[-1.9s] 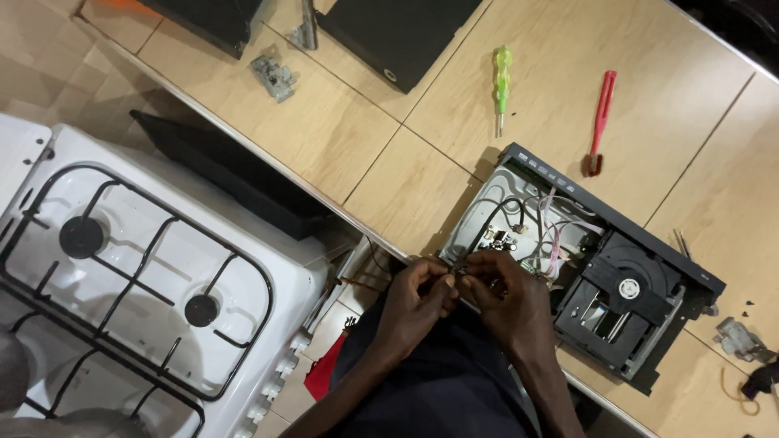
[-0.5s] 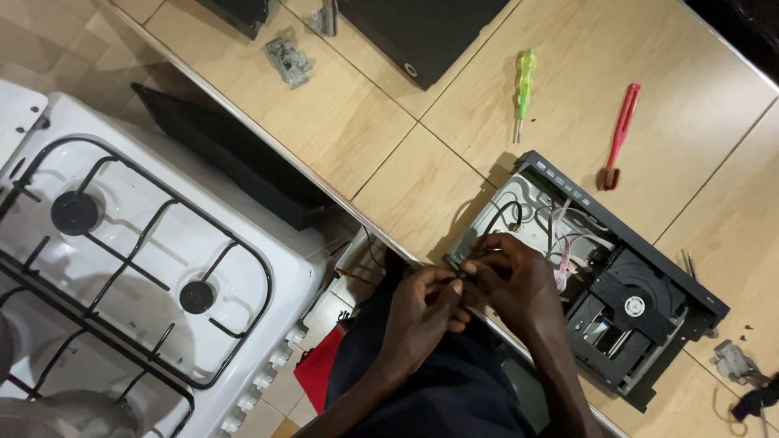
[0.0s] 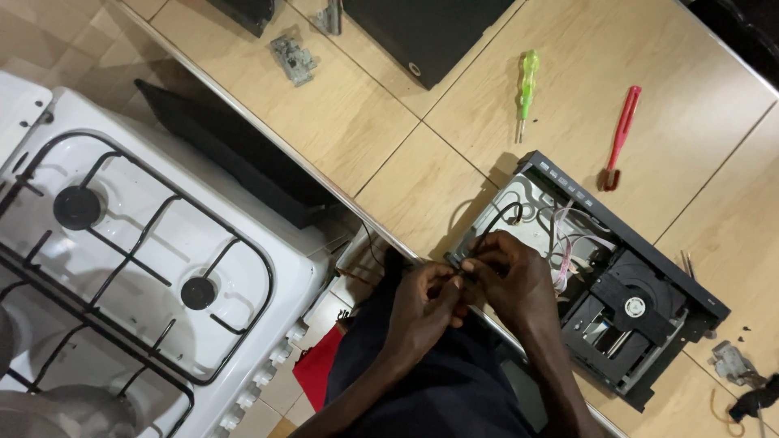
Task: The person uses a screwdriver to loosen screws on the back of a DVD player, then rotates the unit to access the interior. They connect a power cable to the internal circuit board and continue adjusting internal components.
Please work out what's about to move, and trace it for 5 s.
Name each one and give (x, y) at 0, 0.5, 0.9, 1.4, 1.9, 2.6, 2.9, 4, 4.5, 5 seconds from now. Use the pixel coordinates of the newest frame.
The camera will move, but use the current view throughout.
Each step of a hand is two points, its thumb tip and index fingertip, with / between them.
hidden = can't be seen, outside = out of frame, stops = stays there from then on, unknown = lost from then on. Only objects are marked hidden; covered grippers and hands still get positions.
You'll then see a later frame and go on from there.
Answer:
black DVD player power cord with white connector: (460, 273) (459, 273) (460, 276) (460, 276) (496, 256) (481, 277) (474, 276) (499, 268) (500, 267) (460, 265)
left hand: (461, 279)/(460, 275) (453, 276)/(450, 272) (448, 273)/(441, 252) (512, 218)/(526, 186) (539, 207)/(560, 208) (535, 220)/(546, 218) (536, 222)/(531, 221) (564, 232)/(560, 235) (545, 238)/(547, 236) (486, 231)/(491, 228)
right hand: (463, 265)/(472, 261) (460, 266)/(467, 253) (545, 264)/(548, 248) (615, 288)/(606, 277) (599, 277)/(604, 261) (539, 243)/(542, 217) (524, 237)/(533, 229) (540, 253)/(551, 233) (581, 263)/(596, 238) (646, 308)/(653, 296)

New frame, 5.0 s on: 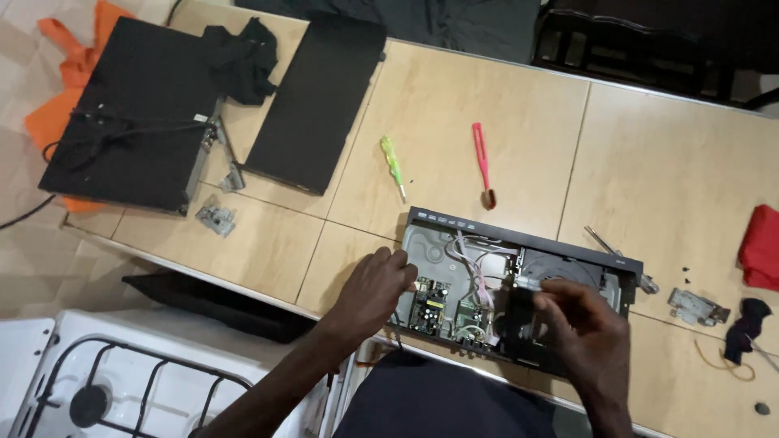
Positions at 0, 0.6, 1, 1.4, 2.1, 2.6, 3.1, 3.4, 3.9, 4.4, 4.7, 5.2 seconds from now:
black DVD player power cord with white connector: (397, 326) (399, 338) (399, 338) (401, 339) (406, 339) (406, 341) (406, 340) (403, 342) (407, 335) (413, 324) (411, 332) (408, 324)
left hand: (407, 288)/(410, 283) (402, 280)/(415, 279) (403, 290)/(414, 283) (419, 296)/(424, 286) (423, 294)/(429, 286) (419, 292)/(428, 282) (416, 299)/(430, 279) (417, 304)/(432, 286) (423, 295)/(435, 279) (417, 264)/(428, 256) (412, 266)/(417, 255) (417, 302)/(401, 270)
right hand: (537, 302)/(540, 289) (623, 321)/(629, 311) (653, 322)/(661, 317) (657, 329)/(666, 327) (635, 327)/(643, 321) (635, 326)/(644, 321) (639, 324)/(645, 320) (637, 323)/(643, 319) (640, 327)/(645, 321) (634, 324)/(641, 318) stops

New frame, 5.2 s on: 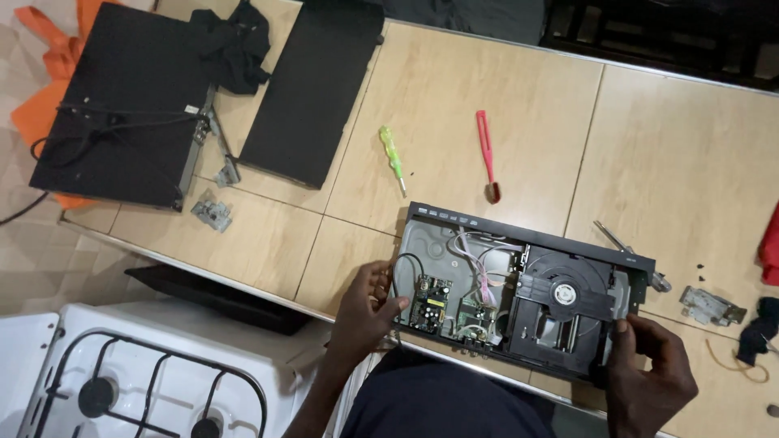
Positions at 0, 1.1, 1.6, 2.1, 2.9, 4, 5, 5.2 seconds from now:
black DVD player power cord with white connector: (397, 319) (397, 319) (397, 325) (397, 324) (408, 335) (415, 328) (398, 353) (328, 419)
left hand: (406, 298)/(390, 265) (410, 287)/(393, 269) (405, 284)/(391, 273) (410, 282)/(389, 273) (405, 348)/(409, 343) (384, 320)/(394, 323) (286, 362)/(298, 349) (293, 368)/(298, 344)
right hand: (627, 321)/(634, 319) (575, 296)/(580, 290) (414, 278)/(418, 268) (451, 306)/(428, 264) (362, 364)/(357, 355) (424, 387)/(422, 380) outside unknown

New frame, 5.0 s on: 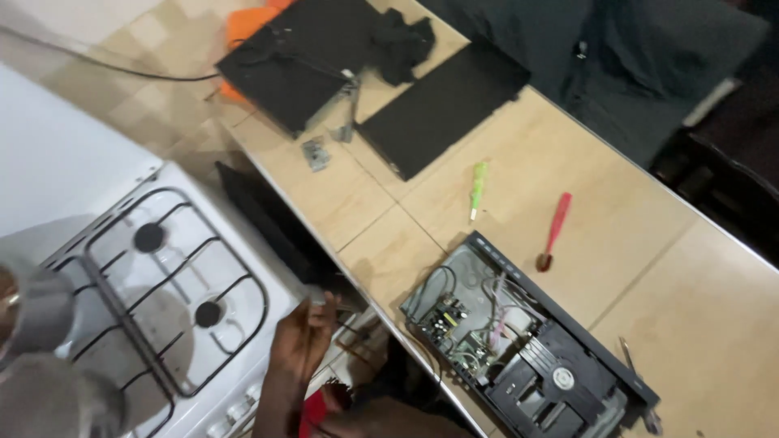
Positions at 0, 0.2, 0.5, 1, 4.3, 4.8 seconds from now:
black DVD player power cord with white connector: (408, 338) (324, 358) (315, 334) (406, 377) hidden (386, 271)
long black cable with three-pin plug: (110, 66) (110, 66) (110, 66) (110, 66) (110, 66) (95, 71)
left hand: (308, 300)/(321, 296) (321, 303)/(332, 288) (326, 343)/(346, 347) (371, 412)/(379, 400) (12, 21)/(6, 51) outside

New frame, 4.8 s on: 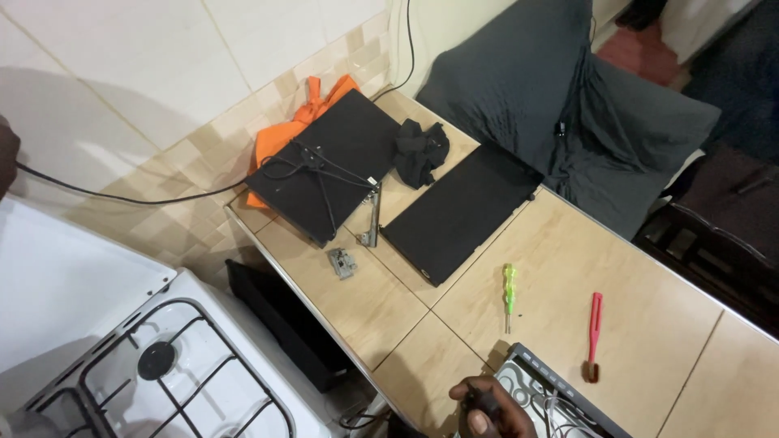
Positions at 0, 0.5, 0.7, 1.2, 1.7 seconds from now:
black DVD player power cord with white connector: (455, 416) (354, 351) (298, 300) (99, 273) (90, 255)
long black cable with three-pin plug: (128, 200) (95, 163) (90, 184) (41, 142) (31, 115)
left hand: (40, 115)/(37, 149) outside outside outside outside
right hand: (470, 409)/(450, 399) (349, 316)/(338, 288) (271, 238)/(290, 214) outside outside

